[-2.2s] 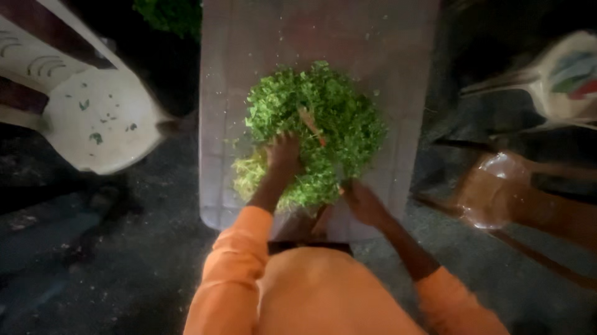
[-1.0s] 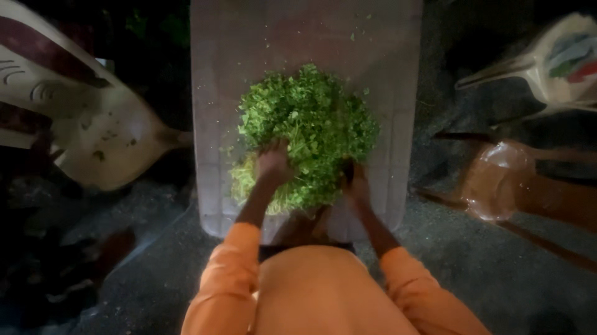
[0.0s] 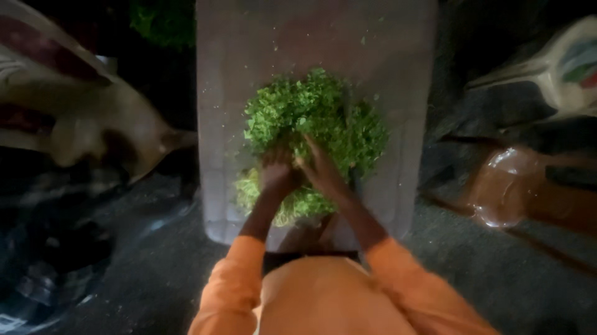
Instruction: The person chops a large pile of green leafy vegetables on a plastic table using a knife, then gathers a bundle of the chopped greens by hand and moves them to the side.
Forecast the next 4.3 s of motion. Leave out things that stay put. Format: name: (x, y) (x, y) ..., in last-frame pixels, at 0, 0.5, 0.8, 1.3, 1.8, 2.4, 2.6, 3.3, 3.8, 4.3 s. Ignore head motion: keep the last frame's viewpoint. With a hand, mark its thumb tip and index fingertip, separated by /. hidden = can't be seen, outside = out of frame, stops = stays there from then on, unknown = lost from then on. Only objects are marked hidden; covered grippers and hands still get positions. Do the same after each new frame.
long kitchen knife with a dark handle: (349, 140) (350, 139) (323, 161) (305, 152) (312, 152) (305, 152) (318, 156) (314, 159) (298, 154) (314, 162)
left hand: (310, 174)/(291, 143) (296, 178)/(278, 137) (303, 176)/(288, 150) (301, 174)/(292, 150) (298, 185)/(276, 143) (297, 180)/(280, 146) (301, 182)/(279, 145) (295, 181)/(282, 144) (298, 171)/(282, 144) (300, 190)/(283, 144)
right hand: (306, 160)/(312, 143) (353, 187)/(362, 175) (345, 202)/(345, 191) (316, 184)/(319, 177) (327, 191)/(331, 183) (314, 189)/(318, 179) (335, 201)/(339, 189) (333, 202)/(337, 189) (312, 189)/(311, 181) (325, 196)/(330, 179)

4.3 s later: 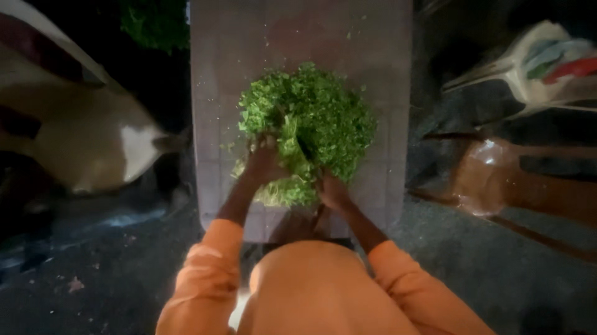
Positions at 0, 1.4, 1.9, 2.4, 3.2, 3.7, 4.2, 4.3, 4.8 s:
long kitchen knife with a dark handle: (305, 149) (301, 147) (303, 152) (303, 153) (305, 168) (297, 156) (296, 156) (295, 157) (280, 147)
bunch of leafy greens with pale stems: (271, 166) (267, 169) (270, 174) (268, 173) (263, 177) (257, 177) (259, 170) (257, 169) (253, 168)
left hand: (293, 173)/(274, 128) (289, 174)/(274, 140) (288, 177)/(273, 143) (291, 178)/(273, 140) (291, 175)/(270, 136) (284, 180)/(262, 141) (283, 172)/(272, 137) (280, 175)/(269, 136) (276, 171)/(263, 132)
right hand: (317, 182)/(321, 165) (317, 175)/(318, 170) (314, 183)/(320, 178) (312, 190)/(316, 189) (321, 202)/(324, 189) (315, 185)/(320, 169) (305, 189)/(312, 176) (306, 193)/(313, 182) (290, 186)/(292, 186)

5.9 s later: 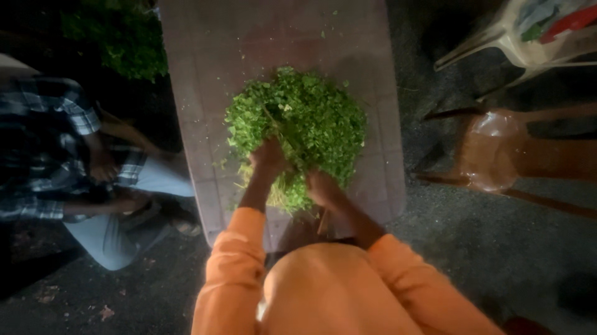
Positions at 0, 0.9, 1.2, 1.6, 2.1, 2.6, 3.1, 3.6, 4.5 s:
long kitchen knife with a dark handle: (292, 147) (304, 159) (306, 163) (292, 152) (308, 160) (301, 157) (296, 153) (299, 160) (313, 199)
bunch of leafy greens with pale stems: (271, 169) (269, 167) (268, 167) (269, 170) (271, 167) (270, 167) (270, 172) (270, 175) (283, 192)
left hand: (292, 170)/(271, 137) (292, 170)/(270, 138) (294, 170)/(272, 139) (296, 169)/(272, 140) (297, 168)/(278, 137) (295, 170)/(277, 137) (296, 166)/(282, 140) (294, 179)/(274, 146) (288, 191)/(262, 173)
right hand: (311, 189)/(313, 184) (324, 198)/(327, 187) (326, 196)/(331, 186) (311, 180)/(311, 168) (324, 186)/(331, 171) (316, 189)/(322, 177) (316, 188)/(317, 184) (317, 186)/(323, 179) (290, 214)/(285, 181)

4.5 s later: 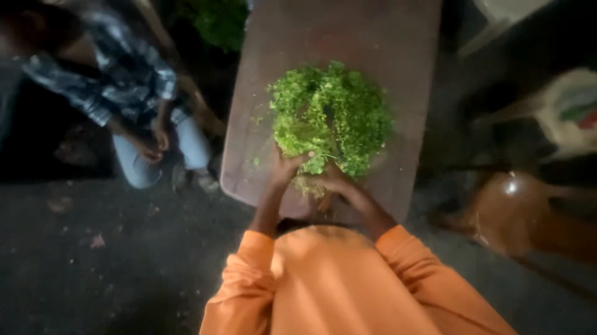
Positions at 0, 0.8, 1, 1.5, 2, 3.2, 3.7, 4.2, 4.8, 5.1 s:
bunch of leafy greens with pale stems: (303, 156) (273, 168) (270, 168) (268, 168) (278, 180) (265, 176) (221, 215) (184, 227) (282, 165) (327, 170)
left hand: (310, 154)/(290, 134) (287, 169)/(248, 153) (285, 170)/(246, 158) (285, 173)/(246, 160) (294, 181)/(256, 163) (281, 182)/(238, 162) (225, 220)/(198, 213) (191, 231)/(157, 231) (289, 181)/(270, 148) (330, 180)/(316, 137)
right hand: (303, 178)/(307, 150) (287, 172)/(291, 162) (280, 175)/(287, 166) (282, 165)/(287, 160) (286, 143)/(284, 137) (308, 124)/(306, 117) (279, 191)/(269, 185) (103, 207)/(83, 197) (286, 169)/(284, 120) (327, 156)/(335, 134)

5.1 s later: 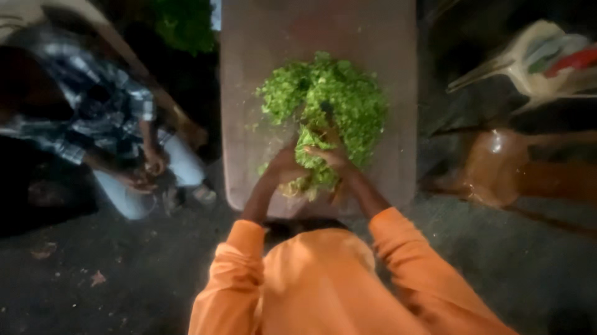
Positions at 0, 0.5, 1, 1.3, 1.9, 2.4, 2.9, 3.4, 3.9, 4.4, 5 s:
long kitchen knife with a dark handle: (333, 144) (333, 144) (333, 144) (351, 165) (350, 159) (363, 133) (375, 125) (383, 124) (360, 136) (363, 131) (367, 140)
bunch of leafy greens with pale stems: (308, 163) (303, 143) (303, 145) (305, 143) (305, 141) (313, 138) stops
left hand: (311, 172)/(293, 131) (319, 158)/(300, 122) (310, 154)/(299, 122) (311, 155)/(301, 124) (309, 154)/(294, 142) (320, 155)/(303, 123) (326, 155)/(313, 124) (330, 154)/(318, 126) (333, 154)/(319, 124) (332, 154)/(322, 127) (330, 151)/(317, 124)
right hand: (306, 149)/(313, 125) (305, 128)/(312, 118) (355, 162)/(355, 155) (348, 208)/(361, 197) (353, 194)/(355, 193) (363, 167)/(368, 159) (375, 156)/(380, 156) (376, 168)/(379, 165) (358, 175)/(361, 168) (371, 178)/(372, 174) (371, 184)/(376, 181)

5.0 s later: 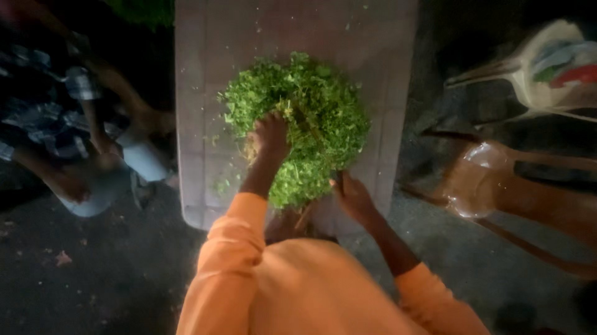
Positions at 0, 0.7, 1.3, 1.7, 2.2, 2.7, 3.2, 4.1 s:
long kitchen knife with a dark handle: (319, 142) (304, 137) (303, 134) (307, 141) (296, 134) (302, 137) (300, 136) (304, 140)
right hand: (332, 183)/(338, 179) (313, 165)/(318, 153) (314, 159)/(319, 153) (320, 174)/(324, 168) (304, 160)/(307, 153) (319, 176)/(323, 170) (311, 166)/(312, 158) (319, 172)/(324, 167)

